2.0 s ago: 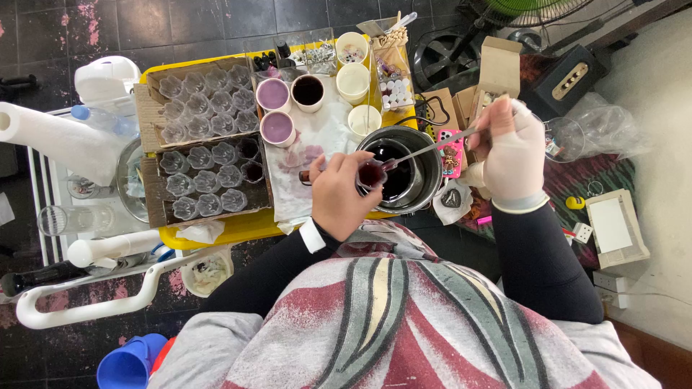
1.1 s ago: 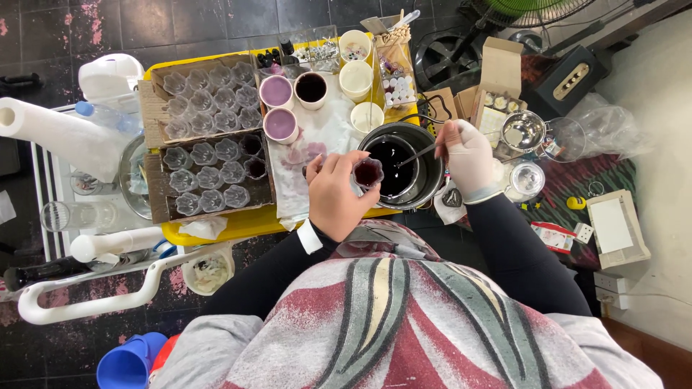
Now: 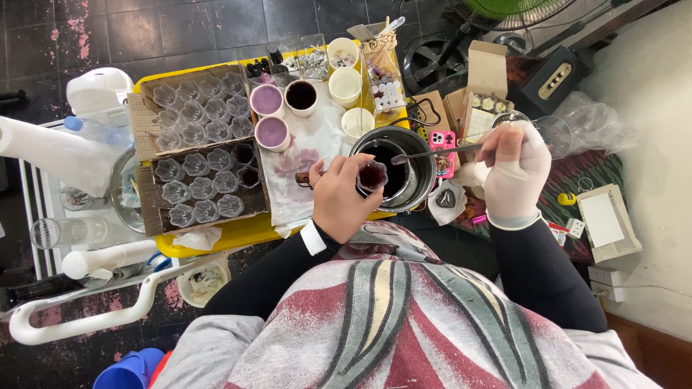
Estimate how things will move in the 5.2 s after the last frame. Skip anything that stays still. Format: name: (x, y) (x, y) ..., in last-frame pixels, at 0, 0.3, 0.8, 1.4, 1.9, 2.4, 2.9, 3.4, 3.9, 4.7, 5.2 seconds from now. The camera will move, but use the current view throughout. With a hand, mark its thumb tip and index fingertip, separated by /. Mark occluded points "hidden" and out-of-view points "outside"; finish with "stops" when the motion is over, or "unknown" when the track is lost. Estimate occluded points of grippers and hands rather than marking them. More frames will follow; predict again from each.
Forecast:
long metal spoon: (441, 151) (417, 159) (421, 150) (422, 161) (444, 146) (439, 164) (438, 167) (439, 167) (437, 167) (439, 169) (445, 169)
clear flower-shaped plastic cup: (373, 175) (366, 175) (358, 175) (380, 175) (345, 179) (240, 202) (242, 202) (244, 201) stops
left hand: (380, 191)/(371, 160) (374, 188)/(363, 158) (369, 188)/(357, 159) (386, 188)/(377, 157) (364, 189)/(348, 158) (271, 207)/(252, 185) (276, 204)/(261, 188) (275, 209)/(255, 184) (279, 205)/(257, 182) (253, 164)/(227, 151) (248, 155)/(215, 137)
right hand: (514, 131)/(491, 146) (451, 118)/(444, 140) (472, 100)/(458, 126) (474, 152)/(457, 152) (533, 110)/(506, 132) (508, 139)/(489, 155) (511, 148)/(489, 167) (512, 149)/(490, 166) (510, 147)/(488, 166) (515, 154)/(493, 170) (523, 156)/(498, 172)

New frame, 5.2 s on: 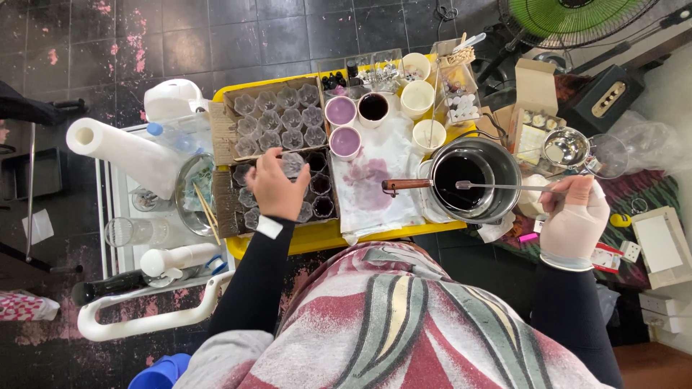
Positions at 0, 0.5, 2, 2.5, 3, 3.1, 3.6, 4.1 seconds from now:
long metal spoon: (504, 187) (502, 176) (465, 200) (470, 199) (462, 181) (461, 181) (487, 168) (501, 167)
clear flower-shaped plastic cup: (291, 165) (374, 191) (456, 185) (449, 185) (426, 189) (421, 189) (436, 187) (446, 183)
left hand: (307, 168)/(279, 150) (381, 208)/(359, 164) (444, 200)/(439, 153) (439, 198)/(430, 155) (416, 202)/(396, 171) (412, 202)/(392, 171) (422, 203)/(418, 162) (433, 197)/(419, 164)
right hand: (590, 177)/(560, 192) (562, 181)/(545, 189) (472, 245)/(478, 227) (477, 240)/(484, 225) (498, 158)/(487, 171) (497, 152)/(484, 169) (561, 134)/(540, 155) (586, 156)/(559, 166)

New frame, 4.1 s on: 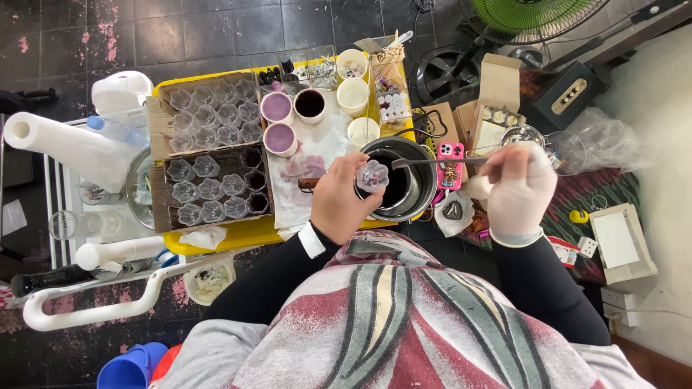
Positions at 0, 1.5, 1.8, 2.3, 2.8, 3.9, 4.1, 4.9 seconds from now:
long metal spoon: (443, 161) (420, 169) (430, 163) (409, 169) (425, 165) (408, 169) (420, 160) (401, 194)
clear flower-shaped plastic cup: (372, 176) (372, 182) (357, 184) (349, 185) (381, 182) (347, 181) (356, 182) (373, 188)
left hand: (380, 191)/(364, 156) (383, 197)/(359, 159) (368, 197)/(336, 166) (358, 197)/(337, 169) (387, 198)/(374, 159) (353, 193)/(337, 172) (357, 195)/(349, 179) (377, 203)/(361, 178)
right hand: (520, 150)/(499, 161) (484, 155)/(469, 166) (479, 137)/(467, 154) (454, 133)/(440, 152) (483, 137)/(468, 155) (452, 126)/(441, 147) (471, 118)/(458, 140) (419, 241)/(423, 216)

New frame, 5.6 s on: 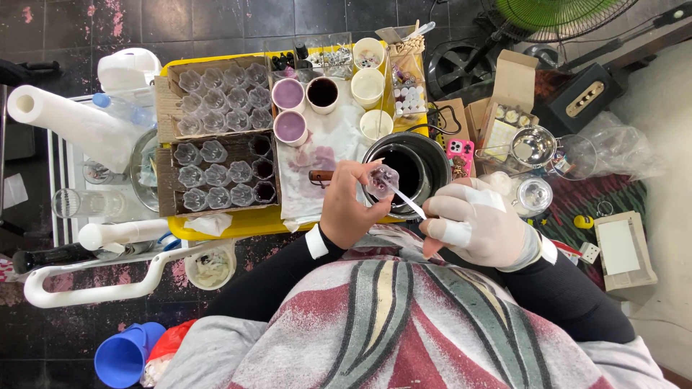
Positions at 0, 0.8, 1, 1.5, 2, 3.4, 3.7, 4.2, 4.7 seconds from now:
long metal spoon: (408, 201) (412, 190) (415, 187) (418, 180) (416, 180) (409, 200) (414, 194) (413, 186) (398, 214)
left hand: (387, 197)/(372, 168) (383, 193)/(362, 182) (384, 194)/(363, 185) (386, 197)/(367, 186) (386, 199)/(367, 187) (386, 202)/(363, 181) (388, 207)/(378, 179) (389, 205)/(368, 183) (390, 203)/(366, 183)
right hand: (424, 254)/(427, 229) (426, 239)/(436, 214) (429, 220)/(446, 205) (443, 178)/(452, 184) (444, 175)/(450, 181) (419, 242)/(426, 222) (423, 229)/(429, 204) (419, 209)/(428, 193) (402, 268)/(413, 244)

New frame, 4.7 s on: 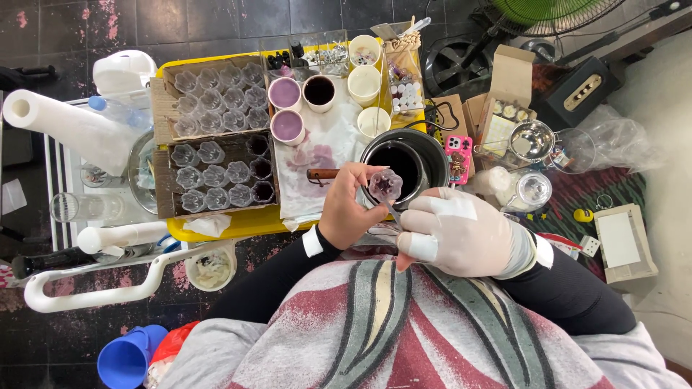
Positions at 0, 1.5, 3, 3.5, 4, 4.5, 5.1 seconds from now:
long metal spoon: (395, 214) (392, 229) (424, 171) (433, 167) (451, 158) (424, 167) (434, 166)
clear flower-shaped plastic cup: (385, 186) (383, 188) (357, 179) (379, 178) (372, 176) (363, 172) (383, 175)
left hand: (388, 202)/(363, 182) (389, 200)/(362, 191) (365, 191)/(340, 181) (381, 193)/(372, 166) (379, 190)/(354, 177) (370, 186)/(346, 173) (388, 191)/(372, 165)
right hand: (399, 268)/(410, 244) (409, 288)/(408, 265) (479, 139)/(464, 156) (514, 136)/(493, 154) (526, 138)/(503, 154) (481, 129)/(467, 150) (509, 153)/(491, 161)

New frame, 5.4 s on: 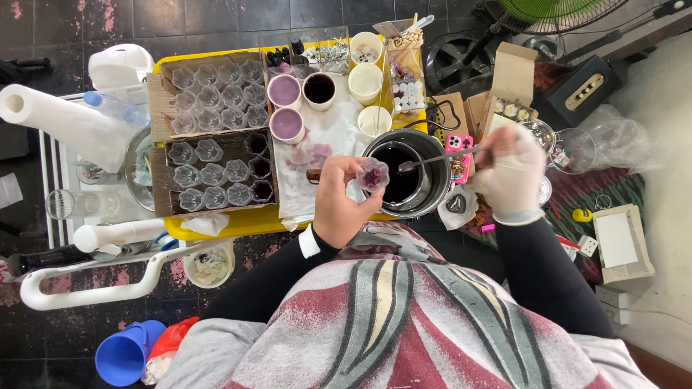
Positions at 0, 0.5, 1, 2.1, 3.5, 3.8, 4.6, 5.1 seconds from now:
long metal spoon: (442, 157) (428, 162) (425, 165) (447, 153) (444, 150) (424, 164) (427, 156) (423, 153)
clear flower-shaped plastic cup: (372, 174) (369, 173) (386, 174) (376, 179) (374, 177) (386, 174) (375, 180) (373, 177)
left hand: (380, 190)/(358, 169) (374, 191)/(363, 153) (389, 192)/(384, 156) (380, 193)/(372, 160) (381, 191)/(367, 155) (392, 190)/(379, 151) (381, 193)/(369, 163) (378, 191)/(365, 162)
right hand: (503, 129)/(487, 147) (481, 125)/(466, 146) (479, 146)/(466, 159) (521, 120)/(500, 141) (512, 117)/(494, 138) (481, 148)/(468, 160) (457, 127)/(447, 145) (471, 115)/(459, 136)

